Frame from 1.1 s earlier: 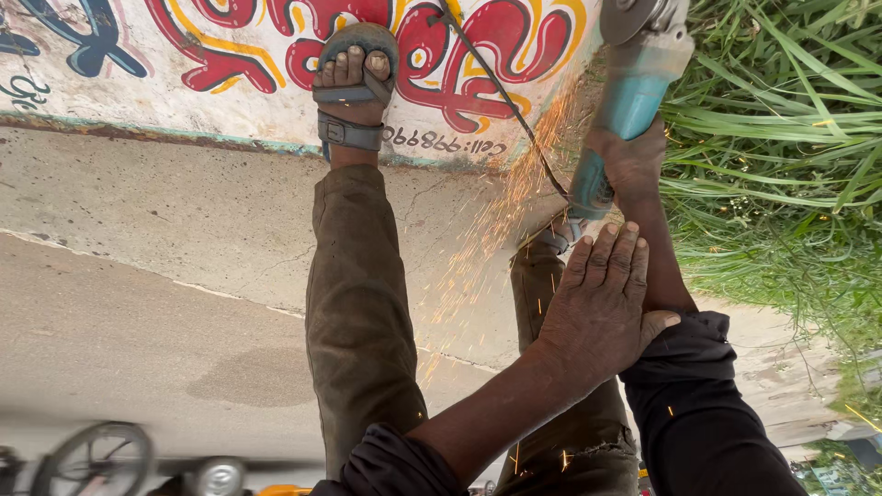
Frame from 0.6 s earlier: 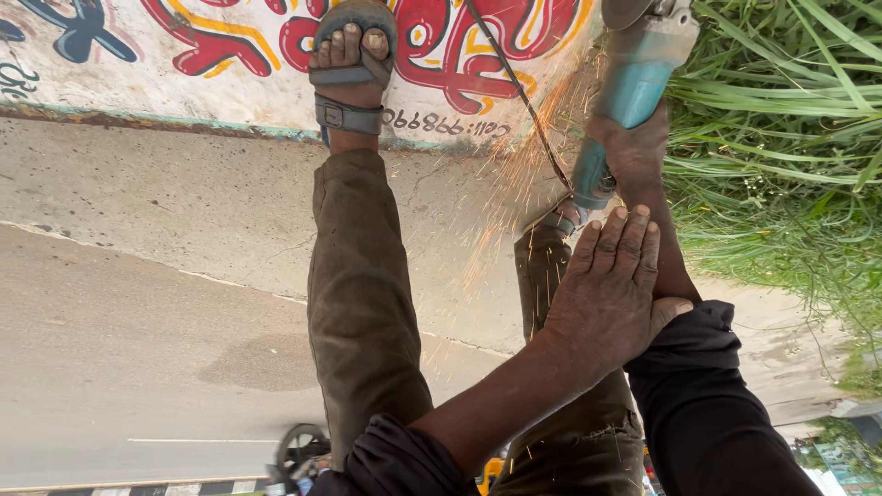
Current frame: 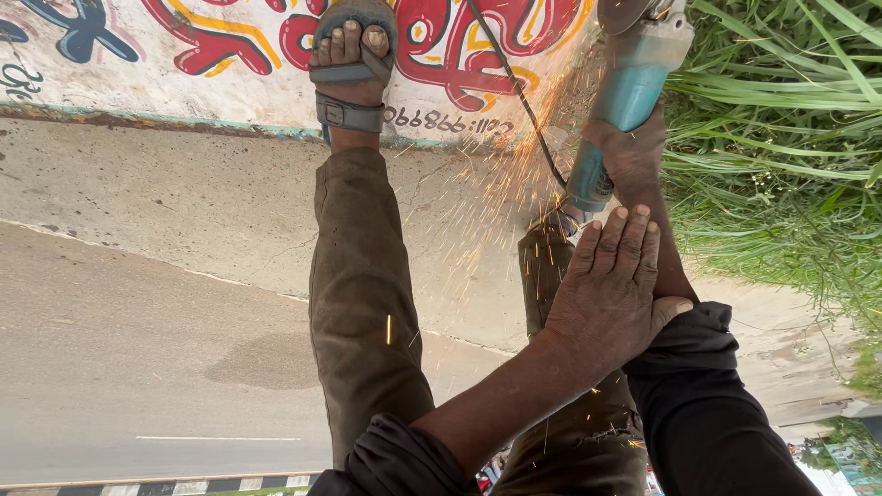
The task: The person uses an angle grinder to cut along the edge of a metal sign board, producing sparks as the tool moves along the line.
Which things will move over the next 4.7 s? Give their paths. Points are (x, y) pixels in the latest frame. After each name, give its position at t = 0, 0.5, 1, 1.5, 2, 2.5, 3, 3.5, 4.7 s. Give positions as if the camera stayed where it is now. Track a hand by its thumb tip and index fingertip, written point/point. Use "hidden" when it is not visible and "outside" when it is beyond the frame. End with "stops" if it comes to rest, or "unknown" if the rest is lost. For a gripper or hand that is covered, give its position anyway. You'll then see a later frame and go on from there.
teal corded angle grinder: (631, 84) (633, 81) (630, 83) (627, 87) (624, 91) (621, 93) (616, 98) (614, 101) (609, 138)
left hand: (686, 308)/(646, 225) (686, 308)/(646, 224) (689, 309)/(647, 224) (687, 309)/(646, 224) (689, 309)/(648, 226) (687, 309)/(646, 228) (685, 310)/(646, 229) (687, 311)/(647, 229) (582, 267)/(528, 191)
right hand: (588, 124)/(623, 99) (590, 119)/(621, 97) (587, 126)/(619, 104) (586, 129)/(618, 108) (581, 134)/(615, 113) (580, 135)/(613, 113) (576, 140)/(609, 117) (575, 142)/(605, 119) (584, 178)/(572, 161)

